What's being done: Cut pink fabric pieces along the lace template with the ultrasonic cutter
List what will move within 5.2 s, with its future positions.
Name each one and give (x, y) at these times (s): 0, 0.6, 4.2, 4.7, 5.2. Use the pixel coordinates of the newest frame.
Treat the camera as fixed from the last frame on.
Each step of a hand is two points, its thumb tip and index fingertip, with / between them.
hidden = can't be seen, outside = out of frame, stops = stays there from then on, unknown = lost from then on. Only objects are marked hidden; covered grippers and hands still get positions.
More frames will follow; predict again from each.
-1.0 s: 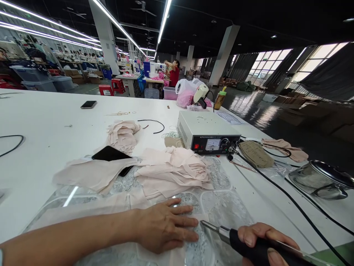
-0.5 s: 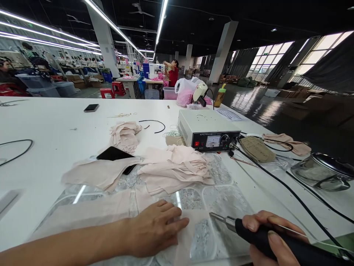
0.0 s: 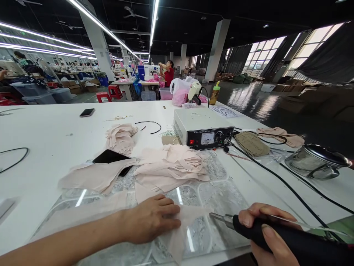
black handheld ultrasonic cutter: (271, 236) (279, 236) hidden (244, 219) (237, 214)
single pale pink fabric piece: (176, 225) (177, 217) (166, 218) (165, 215) (164, 214)
left hand: (174, 229)/(182, 229) (181, 236)/(190, 226) outside/(206, 230) (198, 246)/(208, 230) (200, 241)/(209, 228)
right hand: (260, 217)/(263, 215) (275, 226)/(276, 218) unknown

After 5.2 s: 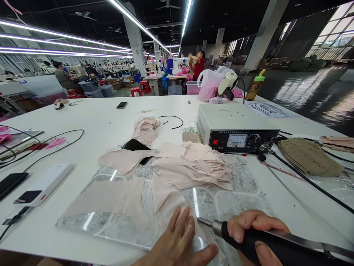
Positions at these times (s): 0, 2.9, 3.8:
black handheld ultrasonic cutter: (263, 243) outside outside
single pale pink fabric piece: (174, 208) (192, 230) (190, 222)
left hand: (209, 249)/(221, 241) (203, 237)/(217, 225) (226, 230)/(227, 232)
right hand: (260, 235)/(260, 231) outside outside

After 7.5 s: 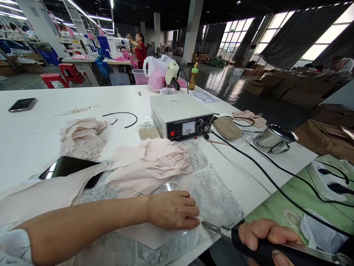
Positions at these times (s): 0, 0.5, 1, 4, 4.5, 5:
black handheld ultrasonic cutter: hidden hidden (288, 260) (257, 229) (268, 237) (266, 231)
single pale pink fabric piece: (158, 233) (158, 234) (163, 232) (172, 224) (178, 222) (182, 219)
left hand: (193, 223)/(191, 222) (194, 223)/(192, 221) (199, 223)/(197, 221) (193, 237)/(194, 221) (186, 228)/(190, 210) (186, 227)/(192, 208)

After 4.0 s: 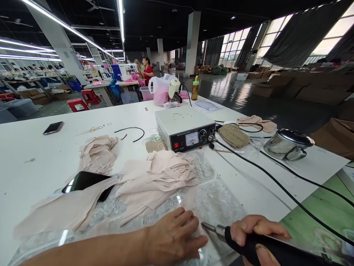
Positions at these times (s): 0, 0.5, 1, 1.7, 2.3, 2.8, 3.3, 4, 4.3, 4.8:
black handheld ultrasonic cutter: (265, 248) (278, 258) (276, 250) (268, 232) outside hidden hidden (288, 226) (285, 222) (277, 218)
single pale pink fabric piece: (180, 240) (185, 238) (189, 235) (191, 233) (194, 252) (190, 257) (188, 250) (189, 238) (188, 238) (184, 238)
left hand: (202, 256)/(202, 238) (194, 246)/(198, 225) (194, 243)/(199, 222) (194, 243)/(198, 222) (195, 255)/(200, 236) (186, 250)/(193, 240) (193, 226)/(198, 224) (196, 226)/(206, 214) (196, 228)/(201, 220) (195, 228)/(197, 222)
right hand: (256, 236)/(261, 234) (259, 241)/(263, 241) (258, 234)/(261, 231) (240, 213)/(244, 215) outside/(289, 256) unknown

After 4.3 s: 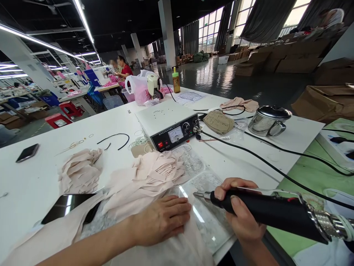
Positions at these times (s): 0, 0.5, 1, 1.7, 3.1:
black handheld ultrasonic cutter: (265, 210) (258, 207) (247, 211) (247, 212) (257, 229)
left hand: (187, 231)/(192, 220) (186, 231)/(189, 224) (186, 230)/(188, 225) (186, 229)/(189, 226) (187, 231)/(189, 230)
right hand: (233, 193)/(235, 189) (232, 191)/(235, 187) (239, 202)/(237, 195) (228, 200)/(231, 199) (246, 220)/(245, 215)

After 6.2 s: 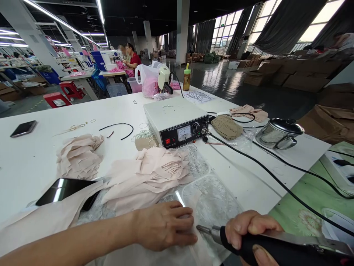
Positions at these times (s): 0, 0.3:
right hand: (259, 239)/(257, 235) (256, 231)/(254, 226)

